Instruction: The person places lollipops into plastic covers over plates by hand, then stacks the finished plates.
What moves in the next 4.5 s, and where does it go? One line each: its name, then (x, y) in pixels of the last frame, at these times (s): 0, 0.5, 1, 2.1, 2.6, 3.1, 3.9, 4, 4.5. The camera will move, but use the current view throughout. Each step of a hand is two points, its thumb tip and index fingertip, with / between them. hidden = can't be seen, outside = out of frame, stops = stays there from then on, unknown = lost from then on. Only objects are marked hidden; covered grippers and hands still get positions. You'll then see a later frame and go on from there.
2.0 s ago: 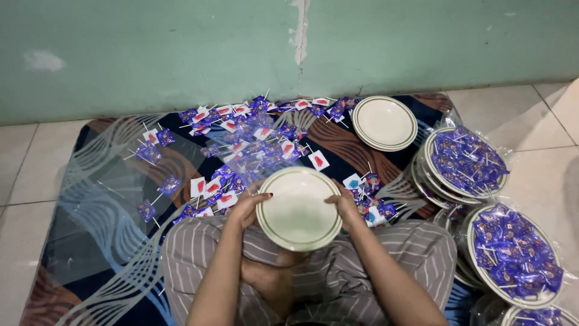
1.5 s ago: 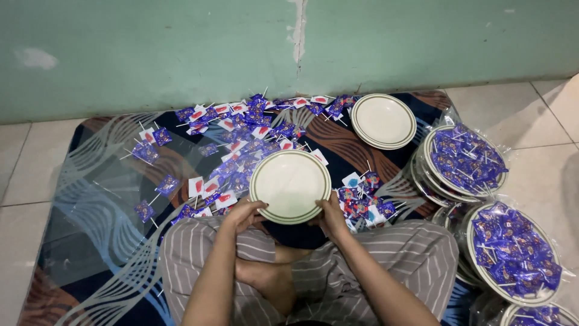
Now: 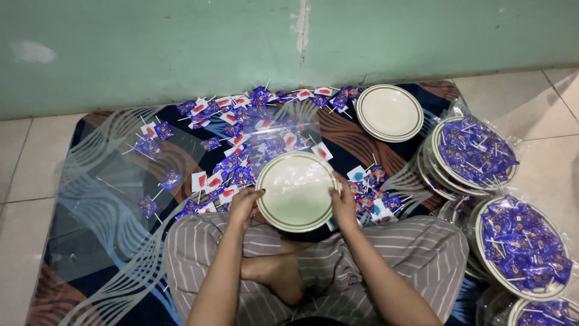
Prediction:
cream plate with green rim: (297, 191) (314, 164) (305, 138) (305, 139) (312, 143) (312, 144) (312, 152) stops
clear plastic cover: (289, 158) (309, 171) (303, 153) (305, 156) (311, 154) stops
left hand: (264, 192)/(261, 190) (285, 205)/(284, 202) (287, 201)/(272, 188) (276, 196)/(278, 193) (284, 176)/(285, 173) (293, 182)/(295, 173) (282, 162)/(286, 164) (282, 159)/(288, 164) (277, 178)/(273, 161)
right hand: (332, 187)/(334, 169) (317, 187)/(326, 185) (311, 185)/(322, 175) (341, 178)/(340, 178) (343, 174)/(343, 177) (333, 182)/(338, 184) (335, 169)/(345, 181) (340, 165)/(346, 178) (354, 176)/(358, 167)

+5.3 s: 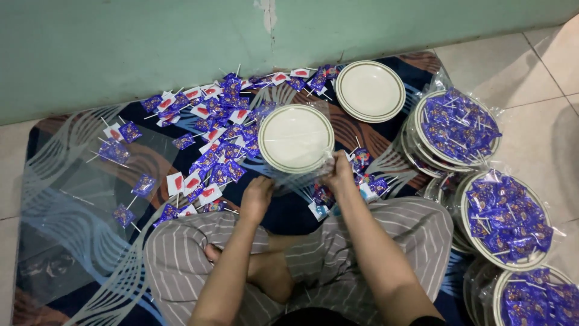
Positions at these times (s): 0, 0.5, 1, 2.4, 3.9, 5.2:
cream plate with green rim: (296, 139) (290, 147) (289, 137) (282, 154) (277, 157) (269, 183)
clear plastic cover: (295, 147) (291, 147) (291, 144) (282, 152) (276, 155) (269, 177)
left hand: (273, 187)/(274, 184) (263, 155)/(265, 157) (258, 174)/(249, 166) (269, 172)/(260, 169) (254, 190)/(247, 177) (228, 187)/(229, 179)
right hand: (331, 154)/(330, 157) (319, 167)/(322, 162) (334, 164)/(340, 154) (303, 176)/(316, 155) (308, 177)/(314, 165) (302, 194)/(305, 176)

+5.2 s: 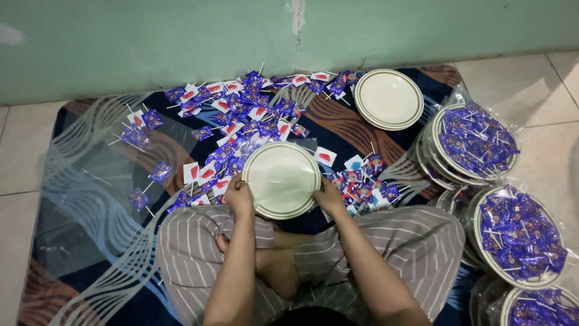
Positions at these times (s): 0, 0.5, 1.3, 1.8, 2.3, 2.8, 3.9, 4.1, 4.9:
cream plate with green rim: (281, 180) (299, 181) (282, 179) (282, 179) (285, 178) (285, 177) (290, 176) stops
clear plastic cover: (281, 175) (299, 176) (282, 176) (283, 175) (285, 174) (285, 174) (290, 173) stops
purple wrapped lollipop: hidden hidden hidden (318, 208) (285, 186) (274, 178) (279, 166) stops
pile of purple and white lollipops: (241, 129) (241, 129) (241, 129) (241, 129) (241, 129) (241, 129) (241, 129) (241, 129) (233, 120)
left hand: (240, 182)/(241, 174) (268, 181)/(265, 179) (242, 174)/(239, 161) (244, 183)/(238, 173) (249, 189)/(240, 177) (253, 192)/(242, 178) (221, 178)/(215, 170) (171, 202)/(170, 199) (187, 211)/(184, 183)
right hand: (312, 195)/(316, 177) (333, 188)/(335, 171) (324, 173)/(323, 159) (318, 205)/(313, 203) (293, 207)/(294, 192) (276, 197)/(287, 205) (272, 197)/(267, 189) (240, 194)/(228, 189) (233, 162)/(224, 151)

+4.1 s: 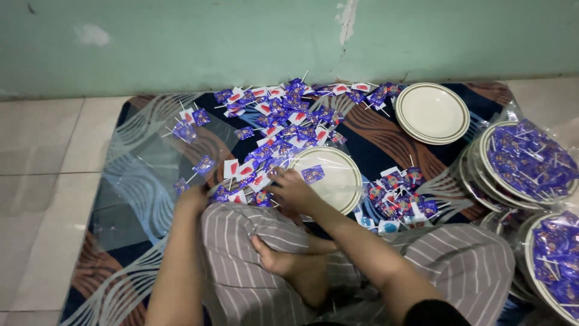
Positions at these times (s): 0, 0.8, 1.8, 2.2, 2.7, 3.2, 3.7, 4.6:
pile of purple and white lollipops: (280, 132) (276, 125) (265, 116) (267, 123) (267, 123) (267, 123) (270, 120) (264, 117)
left hand: (208, 196)/(207, 194) (221, 206)/(221, 180) (225, 166)/(227, 148) (203, 182)/(203, 169) (199, 181)/(196, 170) (199, 181)/(195, 170) (197, 182)/(186, 171) (164, 209)/(152, 202)
right hand: (274, 195)/(263, 188) (268, 165)/(261, 153) (253, 151)/(246, 141) (226, 204)/(216, 200) (230, 216)/(217, 207) (242, 220)/(226, 213) (249, 161)/(254, 154) (210, 154)/(207, 144)

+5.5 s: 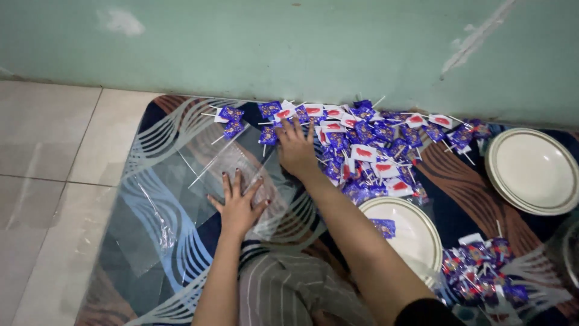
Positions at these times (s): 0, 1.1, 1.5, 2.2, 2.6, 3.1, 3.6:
pile of purple and white lollipops: (362, 149) (417, 153) (416, 149) (433, 153) (433, 153) (434, 152) (443, 167)
red lollipop in white-backed wrapper: (222, 115) (220, 114) (229, 117) (229, 117) (226, 118) (317, 127) hidden
purple wrapped lollipop: (232, 114) (242, 106) (262, 106) hidden hidden hidden hidden
left hand: (266, 203)/(262, 182) (256, 130)/(241, 108) (281, 114)/(258, 105) (368, 144)/(365, 138) (269, 118)/(257, 99) (356, 151)/(342, 129) (332, 176)/(333, 159)
right hand: (279, 148)/(275, 129) (353, 172)/(353, 152) (348, 195)/(334, 181) (419, 163)/(417, 146) (366, 200)/(344, 183) (439, 184)/(434, 167) (474, 244)/(480, 222)

